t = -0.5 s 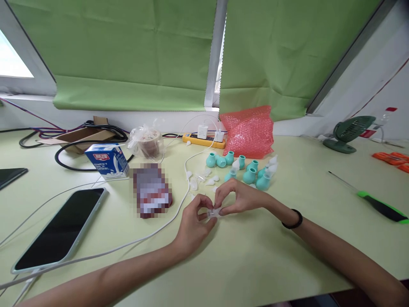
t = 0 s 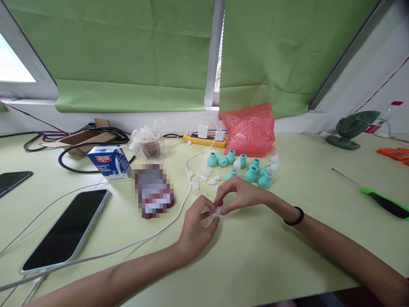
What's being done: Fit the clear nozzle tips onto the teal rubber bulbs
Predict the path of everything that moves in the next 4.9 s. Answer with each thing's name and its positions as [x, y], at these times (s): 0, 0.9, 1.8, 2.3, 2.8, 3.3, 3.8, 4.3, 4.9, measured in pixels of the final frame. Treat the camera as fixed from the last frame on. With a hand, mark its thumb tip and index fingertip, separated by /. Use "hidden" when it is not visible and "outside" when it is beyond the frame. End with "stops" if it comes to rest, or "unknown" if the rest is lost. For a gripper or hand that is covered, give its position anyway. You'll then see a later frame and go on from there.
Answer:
clear plastic nozzle: [216, 212] [217, 204] [217, 205] [217, 206] [216, 207] [216, 205] [213, 204] [213, 205] [210, 201]
left hand: [217, 218]/[216, 214] [217, 212]/[215, 203] [219, 212]/[218, 203] [220, 214]/[217, 203] [220, 214]/[217, 204] [220, 211]/[216, 203] [214, 202]/[218, 200] [220, 209]/[220, 203] [214, 203]/[212, 197]
right hand: [224, 216]/[216, 207] [226, 214]/[213, 202] [226, 214]/[213, 202] [225, 214]/[213, 203] [223, 216]/[213, 206] [221, 215]/[212, 204] [224, 182]/[219, 181] [262, 185]/[261, 186] [257, 175]/[254, 174]

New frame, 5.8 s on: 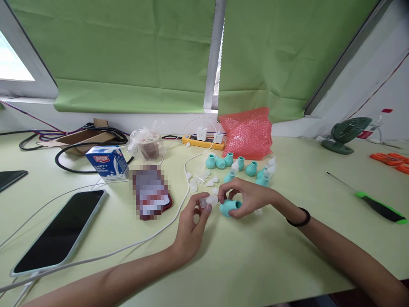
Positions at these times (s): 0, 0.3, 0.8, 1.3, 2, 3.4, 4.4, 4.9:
teal rubber bulb: [229, 208] [225, 205] [226, 202] [227, 198] [225, 206] [252, 196] [252, 239] [240, 247]
clear plastic nozzle: [209, 200] [210, 202] [210, 200] [212, 203] [213, 209] [233, 200] [227, 200] [216, 205]
left hand: [209, 206]/[209, 197] [211, 207]/[211, 199] [205, 204]/[208, 199] [211, 206]/[213, 201] [215, 214]/[217, 208] [209, 227]/[215, 206] [215, 217]/[217, 209] [213, 218]/[216, 209]
right hand: [231, 213]/[223, 207] [220, 214]/[217, 207] [224, 213]/[220, 205] [225, 201]/[223, 200] [222, 220]/[218, 216] [245, 204]/[256, 199] [224, 207]/[226, 211] [217, 211]/[221, 211]

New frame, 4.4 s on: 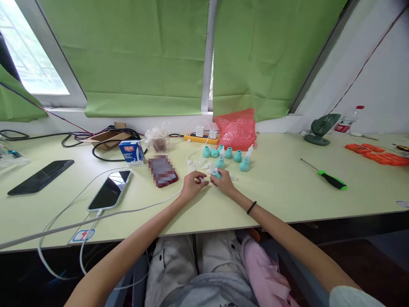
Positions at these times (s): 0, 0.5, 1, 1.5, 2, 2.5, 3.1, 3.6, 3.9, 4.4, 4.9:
teal rubber bulb: [218, 176] [214, 179] [210, 177] [206, 181] [210, 180] [210, 183] [210, 185] [215, 197] [216, 196] [228, 172] [230, 170]
clear plastic nozzle: [213, 171] [207, 176] [204, 172] [201, 178] [204, 176] [204, 179] [204, 182] [203, 184] [204, 184] [229, 158] [237, 158]
small white soft tip: hidden hidden hidden [195, 176] [198, 177] [199, 181] [200, 183] [199, 181] [200, 181] [229, 151] [240, 155]
left hand: [206, 182]/[207, 177] [205, 184]/[207, 179] [197, 161]/[198, 161] [199, 172]/[198, 171] [199, 174]/[199, 173] [200, 179]/[201, 176] [202, 179]/[201, 180] [203, 178]/[199, 181] [204, 178]/[199, 182] [201, 178]/[202, 174] [201, 183]/[203, 173]
right hand: [212, 176]/[213, 179] [207, 179]/[210, 179] [202, 176]/[204, 176] [203, 181]/[203, 181] [204, 180]/[206, 177] [204, 183]/[207, 182] [202, 185]/[206, 185] [198, 185]/[207, 194] [200, 187]/[208, 193] [224, 158]/[227, 161] [231, 158]/[235, 151]

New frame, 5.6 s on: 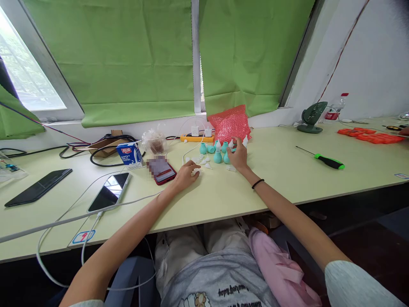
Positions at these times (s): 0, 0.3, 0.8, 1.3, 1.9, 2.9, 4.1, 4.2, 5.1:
left hand: [198, 172]/[202, 168] [189, 171]/[200, 165] [188, 172]/[198, 167] [188, 173]/[196, 171] [199, 173]/[199, 168] [198, 171]/[198, 173] [200, 171]/[201, 172] [199, 171]/[200, 172] [194, 174]/[202, 170]
right hand: [229, 149]/[231, 138] [229, 149]/[232, 139] [203, 174]/[198, 165] [203, 176]/[201, 173] stops

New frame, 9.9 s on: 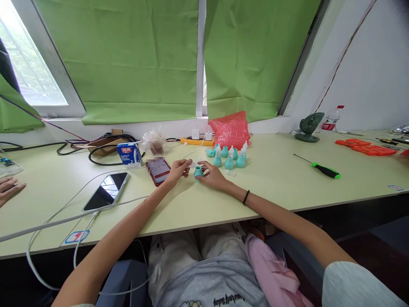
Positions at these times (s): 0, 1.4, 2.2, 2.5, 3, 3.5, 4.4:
teal rubber bulb: [199, 172] [207, 176] [215, 160] [216, 157] [218, 159] [211, 170] [217, 180]
clear plastic nozzle: [192, 165] [198, 176] [208, 156] [209, 152] [210, 154] [203, 165] [203, 174]
small white soft tip: hidden hidden hidden hidden hidden [194, 163] [198, 173]
left hand: [192, 161]/[192, 167] [203, 180]/[202, 178] [191, 164]/[195, 158] [196, 165]/[201, 159] [206, 170]/[210, 169] [197, 162]/[197, 162] [199, 174]/[201, 173]
right hand: [197, 179]/[197, 166] [205, 182]/[206, 181] [205, 161]/[208, 166] [208, 158]/[209, 161] [211, 160]/[210, 157] [204, 170]/[204, 171] [204, 178]/[205, 181]

